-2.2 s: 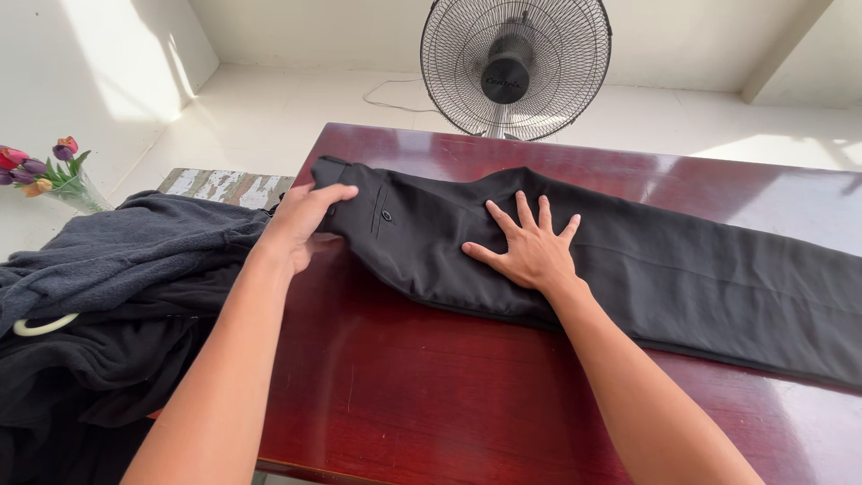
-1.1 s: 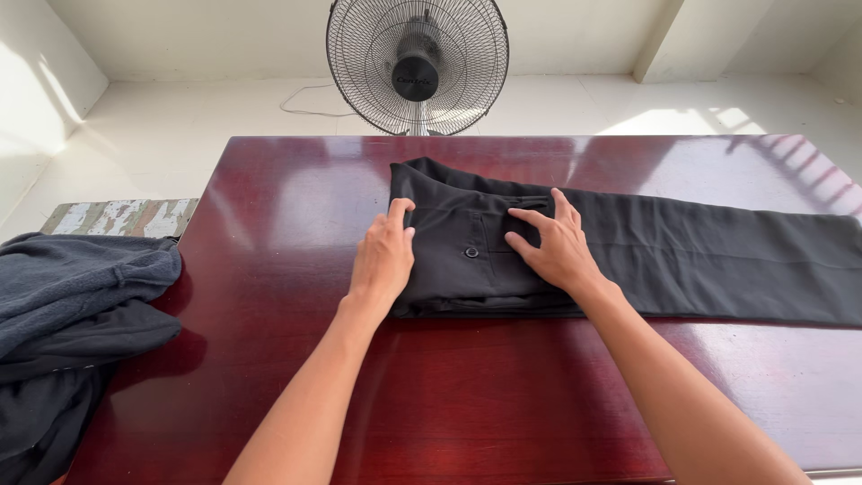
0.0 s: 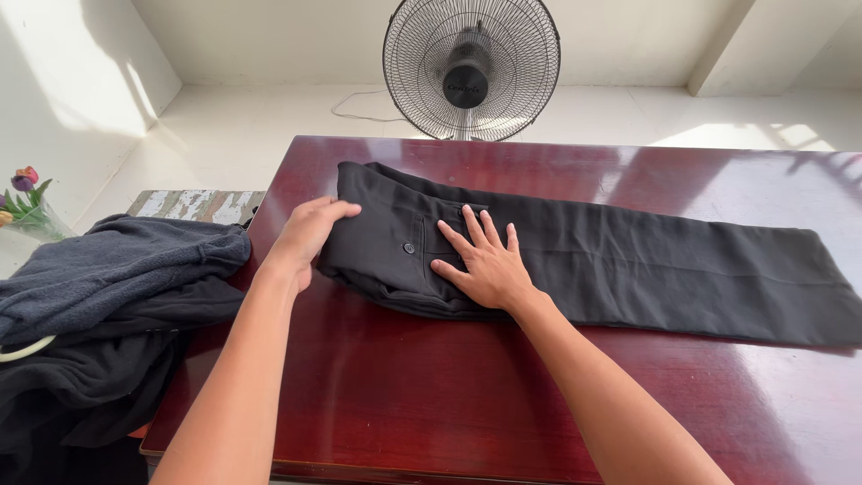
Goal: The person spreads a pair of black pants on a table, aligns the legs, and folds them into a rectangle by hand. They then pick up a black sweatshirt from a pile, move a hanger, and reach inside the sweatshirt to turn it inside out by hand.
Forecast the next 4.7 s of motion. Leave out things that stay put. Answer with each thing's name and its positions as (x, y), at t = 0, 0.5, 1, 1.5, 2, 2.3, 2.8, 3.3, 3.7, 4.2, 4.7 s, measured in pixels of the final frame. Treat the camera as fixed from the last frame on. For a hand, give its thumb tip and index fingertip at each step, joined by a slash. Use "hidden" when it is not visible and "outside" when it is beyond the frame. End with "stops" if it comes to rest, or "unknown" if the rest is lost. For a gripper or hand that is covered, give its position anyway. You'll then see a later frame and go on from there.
black pants: (572, 259) (590, 253) (610, 264) (612, 260) (467, 242) (488, 240) (516, 232) (511, 229) (521, 222) (509, 236) (445, 240)
left hand: (354, 212)/(359, 221) (583, 190)/(569, 197) (520, 248)/(517, 212) (486, 232)/(442, 207) (364, 199)/(330, 162) (471, 156)/(444, 111) (493, 217)/(484, 192) (502, 260)/(492, 222) (582, 322)/(566, 228) (445, 190)/(453, 174) (280, 257)/(272, 229)
right hand: (436, 267)/(445, 223) (588, 205)/(592, 182) (537, 227)/(541, 194) (520, 240)/(531, 205) (478, 239)/(492, 202) (542, 196)/(538, 181) (545, 219)/(553, 191) (592, 232)/(632, 198) (611, 255)/(660, 223) (628, 238)/(625, 229) (636, 251)/(642, 228)

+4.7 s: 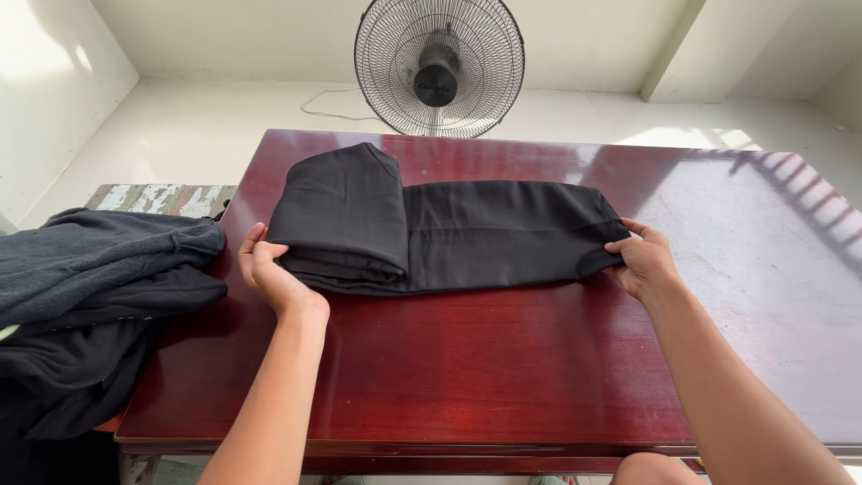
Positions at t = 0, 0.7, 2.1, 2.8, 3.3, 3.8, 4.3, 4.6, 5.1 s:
black pants: (431, 232) (420, 223) (371, 224) (380, 236) (463, 234) (462, 227) (456, 229) (469, 227) (476, 235)
left hand: (272, 247)/(263, 221) (541, 237)/(537, 208) (424, 220)/(405, 192) (307, 236)/(297, 228) (537, 198)/(505, 205) (450, 278)/(445, 206) (514, 292)/(492, 232) (430, 282)/(457, 233) (460, 224)/(450, 196)
right hand: (610, 240)/(614, 219) (603, 206)/(605, 156) (458, 253)/(460, 215) (457, 260)/(464, 220) (541, 192)/(522, 190) (486, 259)/(494, 214) (476, 224)/(465, 206) (493, 232)/(513, 219) (472, 226)/(472, 195)

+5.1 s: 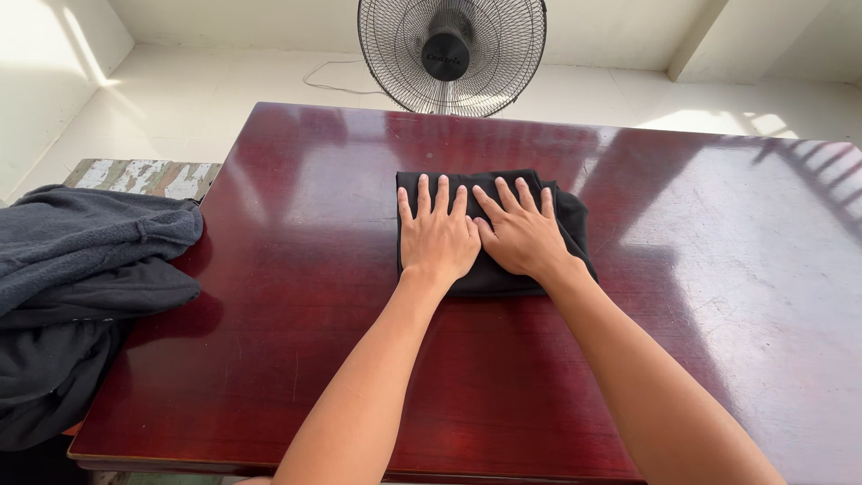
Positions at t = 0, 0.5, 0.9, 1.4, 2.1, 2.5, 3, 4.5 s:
black pants: (485, 236) (469, 234) (488, 240) (669, 278) outside outside outside outside
dark fleece sweatshirt: (94, 240) (94, 240) (94, 240) hidden hidden hidden hidden (127, 199)
left hand: (467, 222)/(457, 189) (447, 211)/(432, 182) (453, 217)/(410, 180) (642, 253)/(620, 199) outside outside outside (135, 252)/(134, 188)
right hand: (480, 223)/(482, 189) (475, 228)/(498, 189) (488, 241)/(515, 193) (701, 259)/(733, 233) outside outside outside (247, 215)/(232, 175)

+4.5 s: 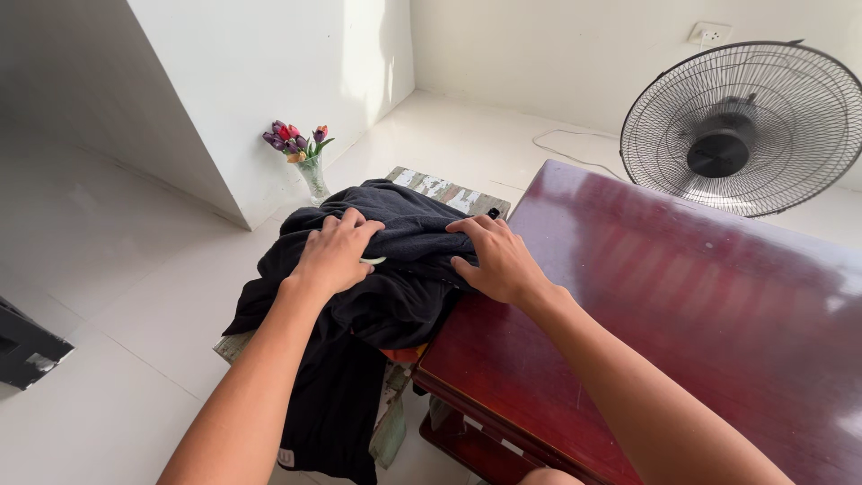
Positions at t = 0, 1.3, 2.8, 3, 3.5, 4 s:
dark fleece sweatshirt: (401, 236) (321, 219) outside outside (798, 322) (756, 306)
beige plastic hanger: hidden hidden outside outside outside (830, 357)
left hand: (364, 271)/(377, 222) (264, 179)/(259, 161) outside outside (637, 261)/(625, 228) (700, 308)/(703, 287)
right hand: (458, 262)/(454, 228) (399, 222)/(412, 180) outside outside (719, 352)/(721, 338) (781, 376)/(766, 356)

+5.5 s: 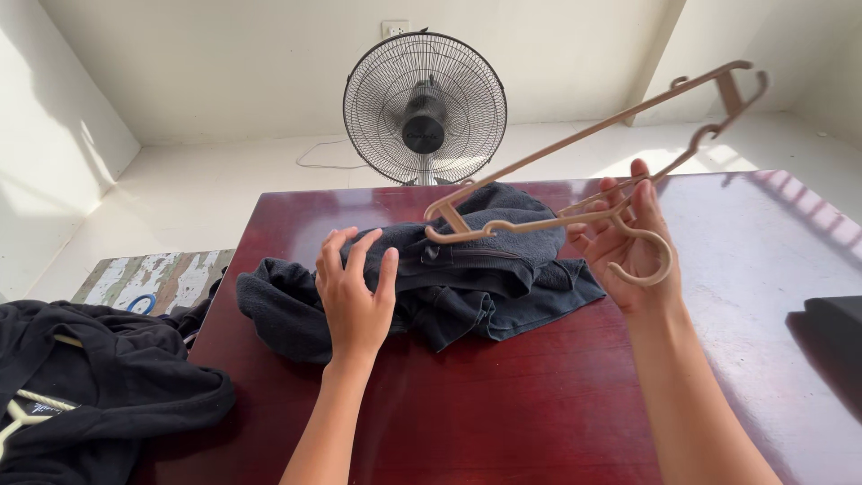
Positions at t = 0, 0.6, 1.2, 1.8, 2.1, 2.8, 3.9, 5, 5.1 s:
dark fleece sweatshirt: (431, 276) (431, 276) (431, 276) (431, 276) (431, 276) (431, 276) (431, 276) (407, 270) (384, 280)
beige plastic hanger: (606, 168) (476, 191) (551, 168) (644, 232) (660, 234) (689, 177) (672, 188) stops
left hand: (392, 254)/(382, 235) (449, 257)/(461, 251) (479, 283)/(466, 253) (484, 308)/(477, 290) (548, 255)/(543, 258) (651, 230)/(631, 197) (530, 215)/(525, 215) (444, 255)/(432, 231) (448, 249)/(437, 236)
right hand: (656, 184)/(649, 166) (535, 232)/(527, 214) (604, 207)/(595, 192) (686, 220)/(681, 205) (634, 247)/(625, 238) (669, 212)/(681, 189) (608, 200)/(614, 186) (486, 221)/(482, 212) (476, 226)/(467, 219)

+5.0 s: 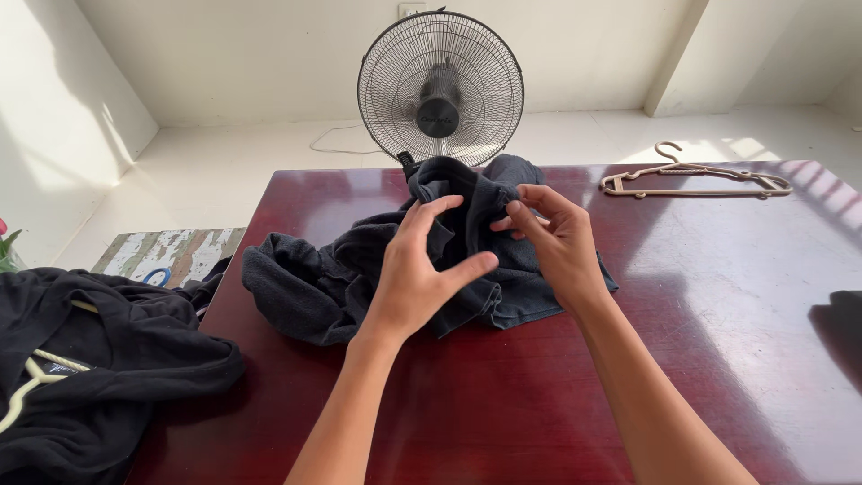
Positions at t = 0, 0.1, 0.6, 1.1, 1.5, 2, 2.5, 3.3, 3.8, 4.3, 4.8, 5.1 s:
dark fleece sweatshirt: (431, 249) (408, 258) (427, 241) (448, 232) (445, 281) (412, 261) (379, 267) (377, 272) (384, 283) (410, 279) (441, 279) (446, 286)
left hand: (470, 236)/(458, 212) (472, 230)/(462, 218) (366, 193)/(394, 187) (473, 246)/(368, 166) (365, 216)/(372, 208) (422, 237)/(372, 181) (487, 242)/(462, 218) (479, 270)/(466, 242) (515, 256)/(484, 249) (409, 208)/(423, 210) (463, 239)/(469, 234) (420, 207)/(441, 200)
right hand: (511, 205)/(507, 196) (502, 209)/(493, 201) (489, 282)/(513, 202) (547, 204)/(536, 187) (557, 232)/(580, 195) (509, 254)/(501, 250) (505, 243)/(503, 200) (561, 204)/(557, 201) (509, 235)/(531, 201) (541, 246)/(573, 214) (571, 199)/(547, 201) (515, 258)/(526, 233)

